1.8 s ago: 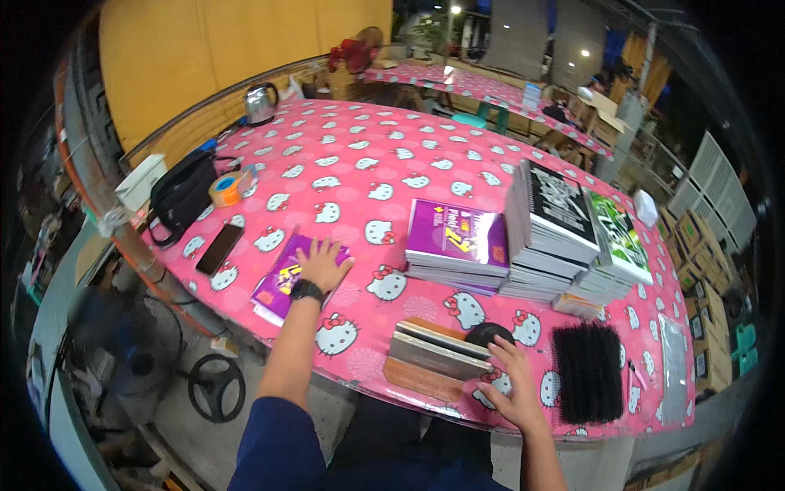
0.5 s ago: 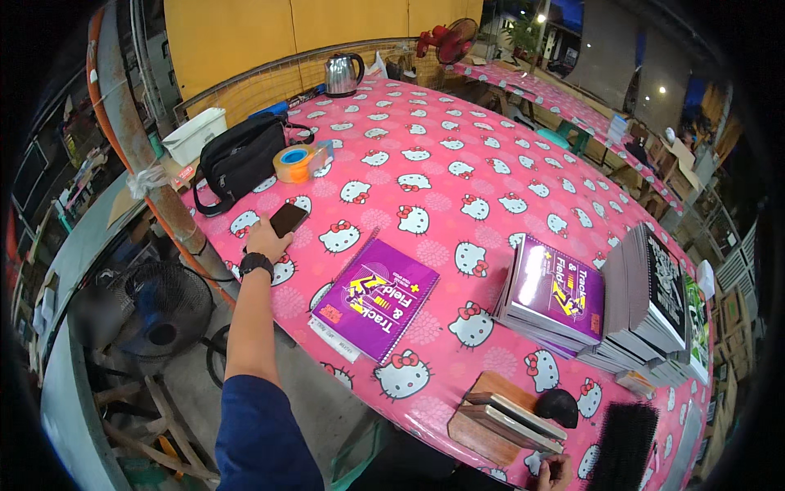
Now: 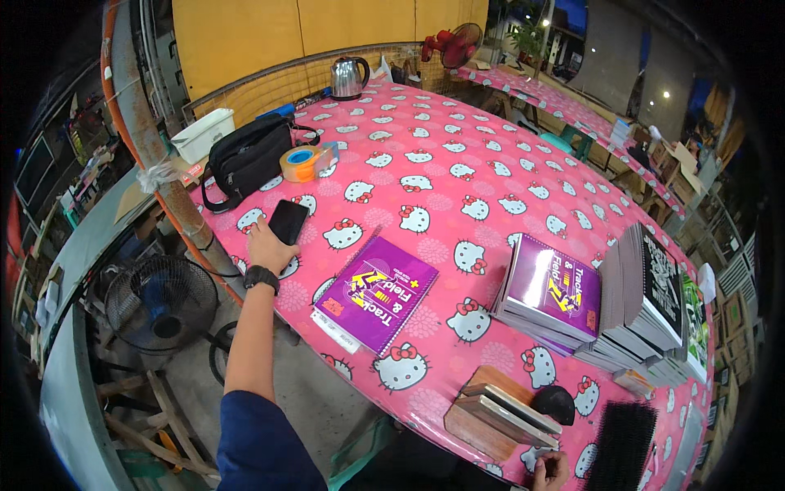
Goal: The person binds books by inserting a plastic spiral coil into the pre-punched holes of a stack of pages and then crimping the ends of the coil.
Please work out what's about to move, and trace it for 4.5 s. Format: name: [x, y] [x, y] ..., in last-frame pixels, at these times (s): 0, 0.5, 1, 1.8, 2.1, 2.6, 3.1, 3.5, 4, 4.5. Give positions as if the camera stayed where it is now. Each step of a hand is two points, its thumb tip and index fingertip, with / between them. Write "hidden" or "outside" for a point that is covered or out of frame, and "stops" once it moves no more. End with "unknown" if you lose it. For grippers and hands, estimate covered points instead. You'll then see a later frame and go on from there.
black smartphone: [286, 225] [354, 300] [354, 315] [241, 175] [233, 181] [235, 181] [240, 179] [256, 186] stops
purple Track & Field notebook: [553, 286] [553, 286] [553, 286] [553, 286] [553, 286] [553, 286] [553, 286] [553, 286] [519, 248] [525, 362]
left hand: [296, 251]/[263, 220] [344, 287]/[357, 284] [335, 312]/[343, 296] [231, 184]/[228, 174] [226, 191]/[223, 184] [233, 198]/[232, 197] [234, 206]/[236, 205] [445, 257]/[444, 246] [449, 229]/[444, 211] [455, 359]/[438, 329]
right hand: [541, 460]/[544, 456] [589, 465]/[596, 459] [571, 468]/[580, 460] [541, 468]/[554, 458] [540, 469]/[555, 458] [541, 462]/[557, 451] [538, 469]/[552, 459] [536, 459]/[540, 454] [533, 471]/[533, 465] [539, 416]/[545, 407]

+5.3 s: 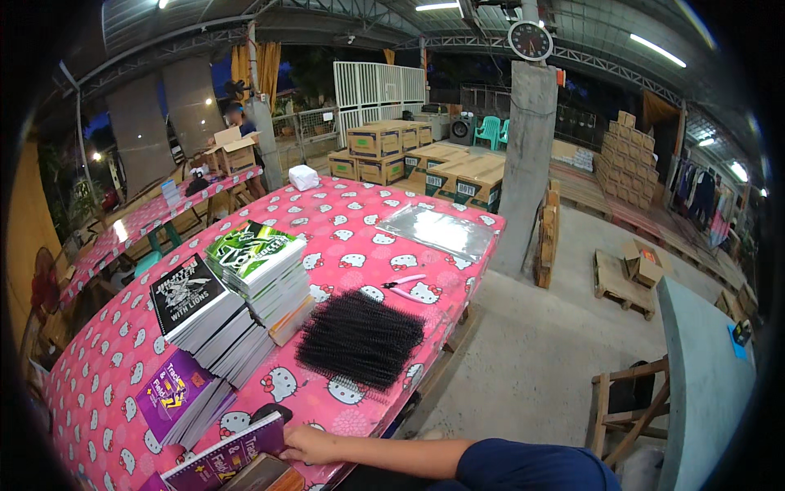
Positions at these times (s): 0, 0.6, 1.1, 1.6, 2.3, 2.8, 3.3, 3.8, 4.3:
purple Track & Field notebook: [227, 457] [220, 481] [245, 480] [260, 463] [260, 463] [237, 477] [235, 481] [238, 482] [227, 481]
black plastic spiral coil: hidden hidden hidden hidden [343, 368] [296, 430] [291, 438] [295, 450] [320, 442]
left hand: outside outside/[177, 490] [177, 485]/[168, 473] [195, 443]/[186, 432] [213, 448]/[192, 422] [287, 447]/[255, 437] [271, 463]/[265, 456] [274, 466]/[265, 458] [286, 463]/[277, 450]
right hand: [285, 456]/[286, 447] [238, 452]/[235, 445] [321, 371]/[318, 360] [330, 366]/[326, 359] [311, 354]/[309, 349] [291, 439]/[275, 432] [291, 446]/[275, 443] [296, 454]/[278, 450] [276, 430]/[252, 417]

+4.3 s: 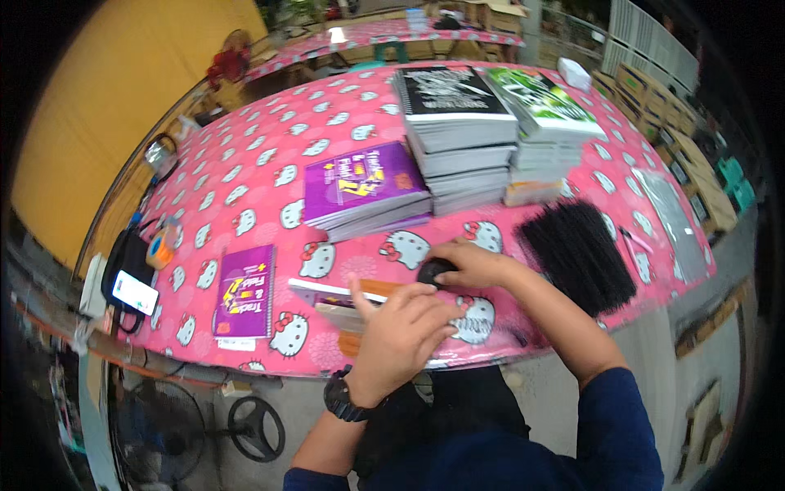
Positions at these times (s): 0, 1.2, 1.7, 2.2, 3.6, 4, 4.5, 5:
purple Track & Field notebook: [356, 298] [379, 299] [380, 299] [385, 303] [380, 310] [381, 308] [371, 309] [350, 297]
black curved rubber pad: [437, 271] [467, 288] [474, 276] [455, 284] [401, 283] [384, 258] [368, 264] [384, 268]
black plastic spiral coil: [505, 334] [513, 344] [505, 321] [493, 312] [409, 313] [375, 310] [355, 310] [332, 285]
left hand: [450, 328]/[455, 311] [430, 320]/[415, 303] [428, 315]/[408, 299] [410, 310]/[382, 291] [348, 296]/[320, 266] [351, 298]/[323, 267] [349, 299]/[322, 269] [367, 290]/[352, 271]
right hand: [444, 280]/[430, 252] [500, 287]/[451, 290] [499, 278]/[463, 279] [449, 285]/[434, 277] [398, 274]/[390, 271] [378, 264]/[371, 263] [355, 263]/[350, 267] [369, 304]/[364, 266]

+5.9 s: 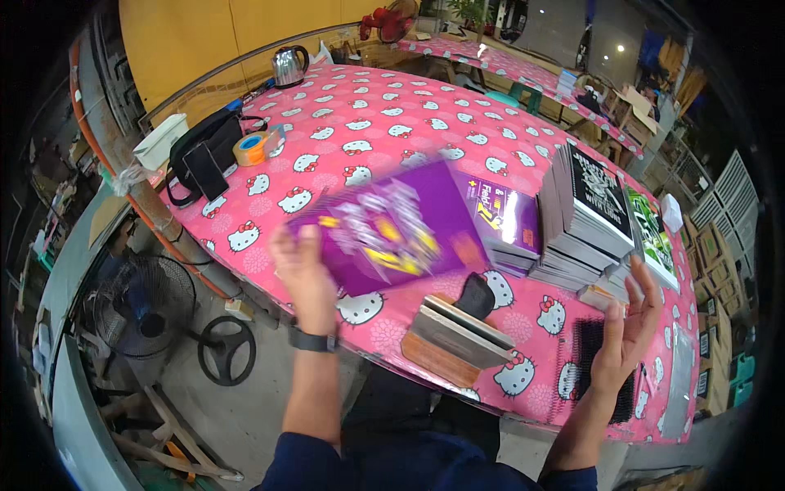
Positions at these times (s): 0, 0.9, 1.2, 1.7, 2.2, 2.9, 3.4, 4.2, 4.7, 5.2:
purple Track & Field notebook: [386, 231] [323, 242] [319, 239] [330, 239] stops
purple Track & Field notebook: [503, 214] [503, 214] [503, 214] [490, 211] [538, 281] [464, 337] [465, 320] [481, 324] [461, 324] [481, 326]
black plastic spiral coil: [365, 187] [295, 224] [295, 221] [328, 222] hidden hidden hidden hidden hidden hidden
left hand: [330, 235]/[317, 224] [281, 262]/[274, 244] [278, 259]/[271, 244] [433, 200]/[426, 198] [402, 242]/[399, 223] [377, 294]/[377, 273] [366, 292]/[369, 265] [402, 286]/[410, 257] [401, 262]/[404, 240] [496, 350]/[459, 283]
right hand: [584, 301]/[608, 268] [332, 316]/[340, 283] [327, 329]/[337, 286] [497, 437]/[487, 409] [531, 337]/[535, 324] [484, 369]/[508, 337] [480, 369]/[519, 326] [503, 356]/[521, 327] [556, 334]/[569, 330] [552, 356]/[545, 343]

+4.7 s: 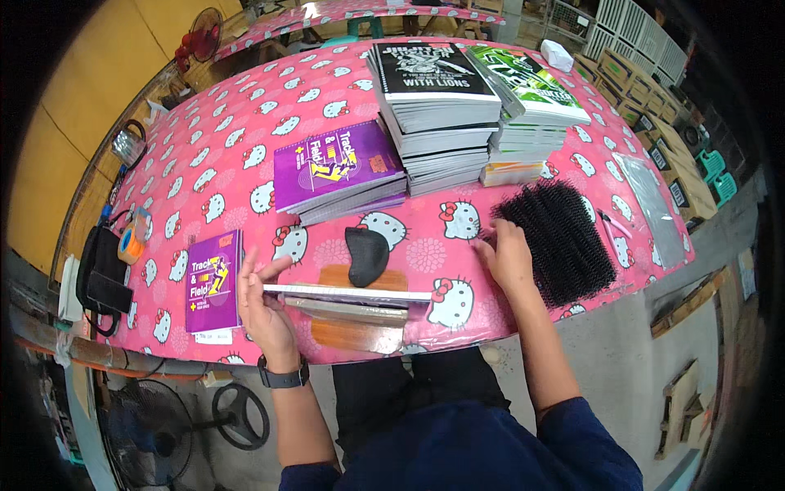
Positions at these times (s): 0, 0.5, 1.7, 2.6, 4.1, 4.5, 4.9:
black curved rubber pad: [367, 255] [367, 255] [367, 255] [367, 255] [432, 277] stops
black plastic spiral coil: [493, 245] [460, 274] [466, 315] [504, 307] [501, 321] [517, 314] [501, 322]
left hand: [255, 274]/[254, 249] [382, 311]/[295, 269] [420, 327]/[414, 312] [446, 310]/[442, 295] [418, 301]/[427, 287] [423, 304]/[426, 295] [425, 311]/[417, 298]
right hand: [478, 237]/[493, 224] [465, 276]/[452, 264] [462, 320]/[450, 308] [440, 266]/[419, 246] [455, 290]/[416, 263] [467, 274]/[413, 267] [468, 275]/[416, 266]

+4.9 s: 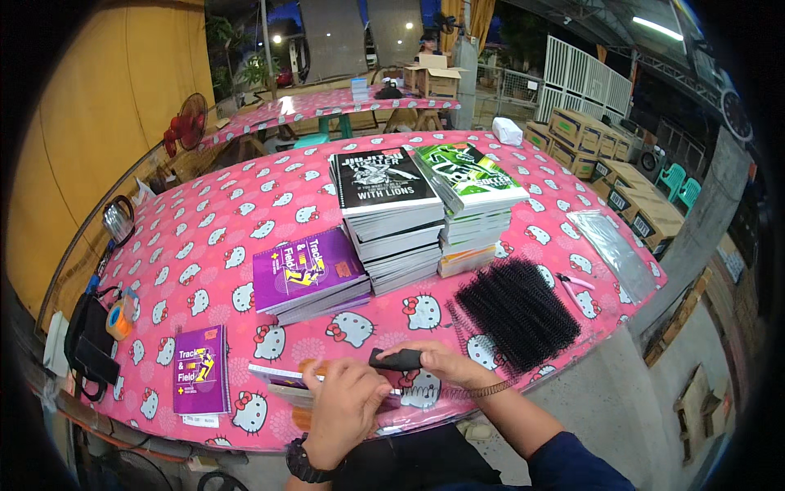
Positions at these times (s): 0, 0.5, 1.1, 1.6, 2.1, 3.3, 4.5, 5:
purple Track & Field notebook: [313, 382] [315, 376] [329, 384] [329, 384] [338, 380] [332, 377] [318, 382] [202, 371]
black curved rubber pad: [396, 360] [398, 377] [380, 347] [360, 345] [341, 349] [291, 350] [348, 351] [348, 351]
black plastic spiral coil: [456, 393] [428, 392] [430, 384] [388, 388] [350, 391] [323, 378] [288, 393] [227, 368]
left hand: [391, 392]/[382, 383] [367, 395]/[350, 369] [357, 390]/[319, 346] [323, 381]/[253, 355] [300, 373]/[261, 348] [299, 373]/[261, 349] [320, 376]/[312, 367] [201, 307]/[198, 311]
right hand: [425, 358]/[383, 356] [410, 383]/[390, 363] [381, 361]/[370, 347] [363, 353]/[351, 347] [352, 337]/[337, 342] [301, 351]/[304, 343] [321, 397]/[320, 366] [406, 375]/[403, 361]

